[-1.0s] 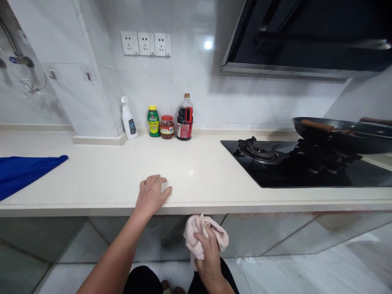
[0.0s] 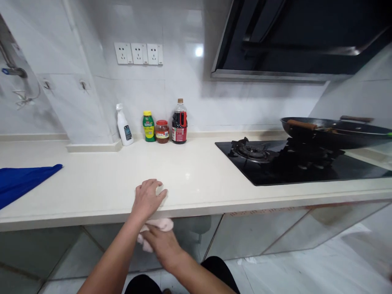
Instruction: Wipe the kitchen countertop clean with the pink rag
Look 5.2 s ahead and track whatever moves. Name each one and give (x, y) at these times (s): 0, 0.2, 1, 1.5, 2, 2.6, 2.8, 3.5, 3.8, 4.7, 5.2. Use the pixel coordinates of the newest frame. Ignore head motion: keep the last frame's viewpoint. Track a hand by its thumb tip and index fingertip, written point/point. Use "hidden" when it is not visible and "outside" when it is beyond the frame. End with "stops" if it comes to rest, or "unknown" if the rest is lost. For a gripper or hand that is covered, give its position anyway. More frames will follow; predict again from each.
pink rag: (181, 228) (192, 227) (275, 219) (286, 235) (287, 214) (289, 189) (250, 190) (232, 200) (289, 195) (180, 187) (224, 201)
left hand: (163, 191)/(162, 186) (163, 191)/(162, 186) (164, 188)/(161, 185) (164, 188)/(161, 185) (164, 189)/(161, 185) (165, 189)/(162, 185) (165, 189)/(162, 186) (163, 188)/(161, 186) (164, 189)/(162, 187) (159, 183)/(162, 185) (158, 184)/(160, 186)

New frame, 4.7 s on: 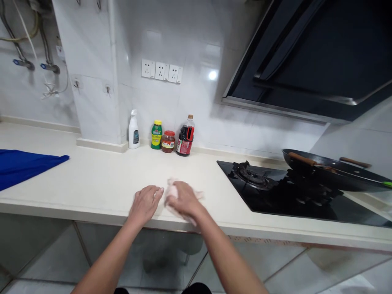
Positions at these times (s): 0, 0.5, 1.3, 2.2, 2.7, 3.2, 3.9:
pink rag: (179, 198) (221, 221) (193, 217) (183, 219) (147, 219) (83, 218) (216, 222)
left hand: (161, 191)/(162, 193) (160, 191)/(160, 193) (163, 193)/(163, 194) (205, 229)/(205, 218) (149, 237)/(152, 217) (91, 223)/(91, 208) (220, 237)/(223, 225)
right hand: (170, 198)/(172, 186) (220, 237)/(225, 219) (184, 233)/(188, 218) (229, 209)/(227, 206) stops

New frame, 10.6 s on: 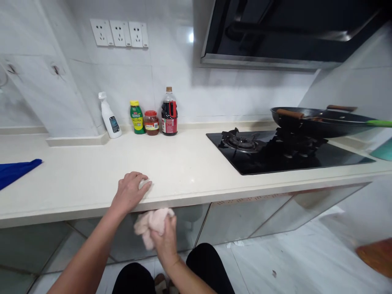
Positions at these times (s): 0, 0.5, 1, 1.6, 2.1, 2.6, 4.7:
pink rag: (153, 225) (203, 212) (266, 195) (225, 179) (226, 176) (275, 167) (289, 167)

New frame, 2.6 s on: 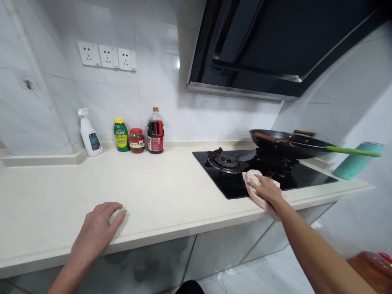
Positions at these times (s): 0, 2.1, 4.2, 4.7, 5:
pink rag: (258, 189) (270, 189) (170, 164) (204, 180) (182, 192)
right hand: (248, 180)/(252, 177) (262, 180)/(269, 175) (165, 164)/(164, 160) (201, 183)/(203, 179) unknown

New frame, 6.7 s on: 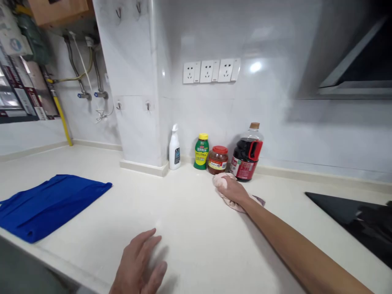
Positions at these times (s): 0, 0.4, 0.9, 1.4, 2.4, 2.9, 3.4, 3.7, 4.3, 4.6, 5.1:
pink rag: (232, 191) (185, 186) (170, 272) (249, 235) outside outside outside outside outside outside outside
left hand: (158, 263)/(159, 239) (133, 254)/(136, 233) (130, 246)/(139, 232) (147, 248)/(154, 241) (117, 257)/(133, 245) (99, 275)/(113, 258) outside (185, 286)/(180, 264) (176, 262)/(174, 250) (174, 257)/(170, 249) (179, 260)/(171, 249)
right hand: (219, 186)/(222, 179) (177, 188)/(177, 178) outside/(143, 268) (239, 232)/(232, 216) outside/(126, 288) outside unknown

